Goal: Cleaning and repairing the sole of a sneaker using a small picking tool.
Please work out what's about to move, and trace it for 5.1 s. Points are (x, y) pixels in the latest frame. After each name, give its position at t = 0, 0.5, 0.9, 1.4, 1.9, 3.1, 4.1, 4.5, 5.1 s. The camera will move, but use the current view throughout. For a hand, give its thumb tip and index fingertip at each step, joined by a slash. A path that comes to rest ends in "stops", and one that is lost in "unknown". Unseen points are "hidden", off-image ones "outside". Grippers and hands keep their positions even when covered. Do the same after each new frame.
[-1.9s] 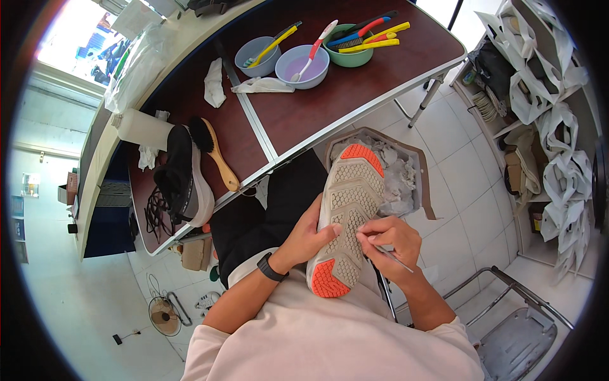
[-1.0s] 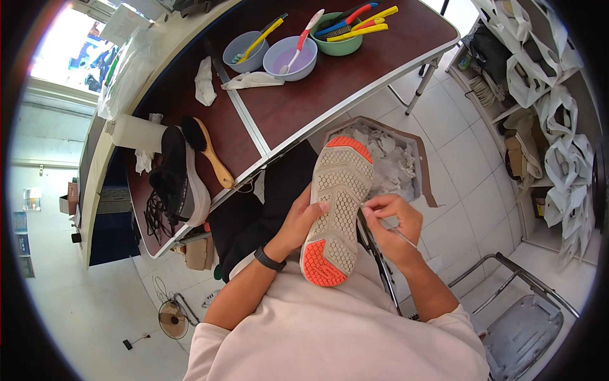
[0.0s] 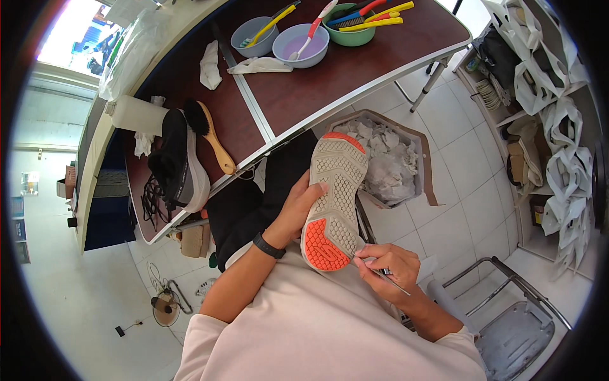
thin metal picking tool: (384, 276) (382, 264) (387, 270) (388, 263) (391, 265) (388, 264) (388, 266) (387, 262) (393, 264)
right hand: (356, 262)/(373, 265) (368, 252)/(380, 263) (362, 256)/(378, 261) (370, 249)/(382, 258) (364, 256)/(379, 260) (369, 245)/(382, 253) (367, 247)/(380, 255) (360, 249)/(375, 253) (363, 251)/(379, 255)

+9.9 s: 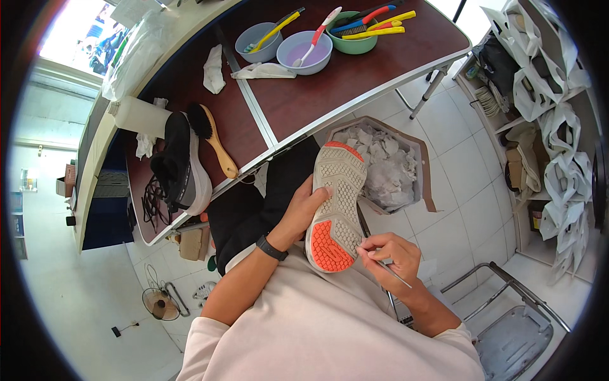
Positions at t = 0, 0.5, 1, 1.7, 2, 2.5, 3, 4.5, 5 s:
thin metal picking tool: (386, 268) (391, 262) (387, 259) (387, 261) (384, 256) (385, 256) (381, 262) (390, 232) (379, 243)
right hand: (360, 252)/(375, 257) (363, 245)/(378, 250) (359, 246)/(373, 249) (360, 245)/(375, 250) (358, 244)/(372, 248) (360, 239)/(374, 245) (353, 247)/(367, 252) (355, 221)/(370, 224) (347, 241)/(358, 236)

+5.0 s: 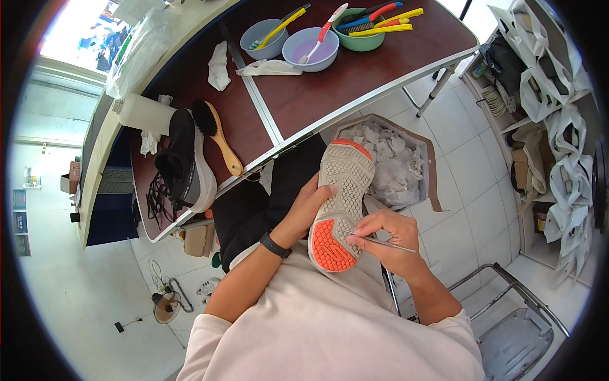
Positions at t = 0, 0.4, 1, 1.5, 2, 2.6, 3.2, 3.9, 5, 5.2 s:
sneaker with beige and orange sole: (342, 203) (358, 198) (287, 146) (317, 224) (325, 237) (320, 230) (314, 231) (329, 222) (324, 222) (312, 221)
thin metal picking tool: (384, 243) (416, 216) (406, 203) (406, 195) (388, 209) (413, 221) (404, 217) (414, 202) (418, 192) (402, 196)
left hand: (334, 187)/(340, 171) (351, 194)/(351, 169) (296, 180)/(275, 142) (284, 250)/(290, 223) (332, 261)/(336, 195) (344, 254)/(356, 197) (347, 253)/(355, 196) (360, 239)/(359, 188) (356, 241)/(355, 187) (345, 241)/(343, 185)
right hand: (352, 240)/(363, 236) (384, 219)/(388, 210) (380, 189)/(389, 166) (392, 186)/(391, 172) (378, 202)/(376, 189) (391, 211)/(393, 202) (380, 211)/(389, 210) (391, 192)/(397, 196) (394, 185)/(403, 185) (382, 191)/(389, 188)

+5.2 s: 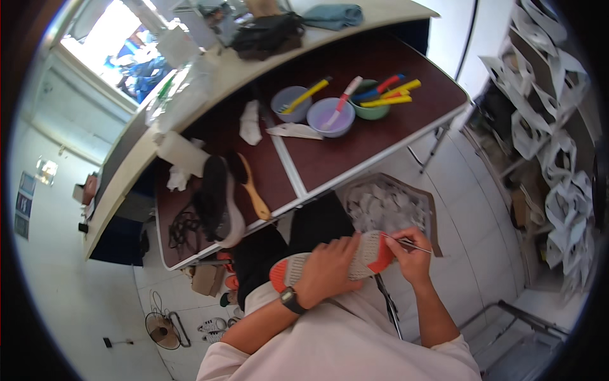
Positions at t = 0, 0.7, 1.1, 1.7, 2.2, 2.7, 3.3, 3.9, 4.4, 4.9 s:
thin metal picking tool: (409, 244) (403, 261) (400, 260) (412, 269) (409, 269) (412, 266) (420, 258) (417, 239) (419, 252) (435, 242)
right hand: (392, 240)/(398, 238) (387, 253)/(394, 253) (389, 253)/(394, 255) (394, 265)/(403, 266) (393, 265)/(402, 265) (393, 264)/(402, 264) (394, 264)/(401, 262) (398, 243)/(407, 242) (397, 249)/(406, 250) (414, 235)/(423, 238)

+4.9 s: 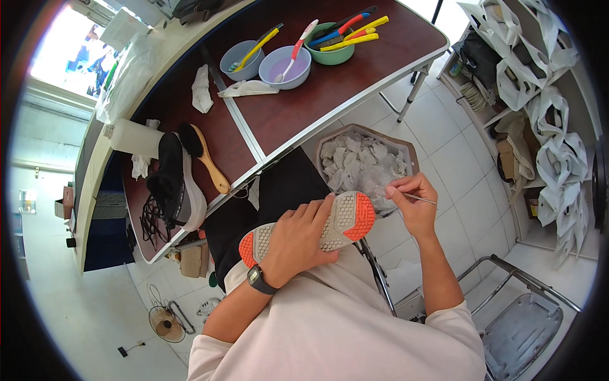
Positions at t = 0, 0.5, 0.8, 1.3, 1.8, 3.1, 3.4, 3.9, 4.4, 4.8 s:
thin metal picking tool: (414, 196) (394, 209) (396, 212) (394, 208) (396, 209) (395, 212) (391, 209) (384, 187) (395, 198) (395, 210)
right hand: (389, 190)/(400, 192) (371, 203)/(381, 206) (376, 200)/(384, 205) (372, 200)/(382, 205) (373, 199)/(387, 206) (373, 201)/(386, 209) (369, 200)/(384, 208) (369, 191)/(385, 186) (380, 194)/(392, 196) (373, 204)/(387, 207)

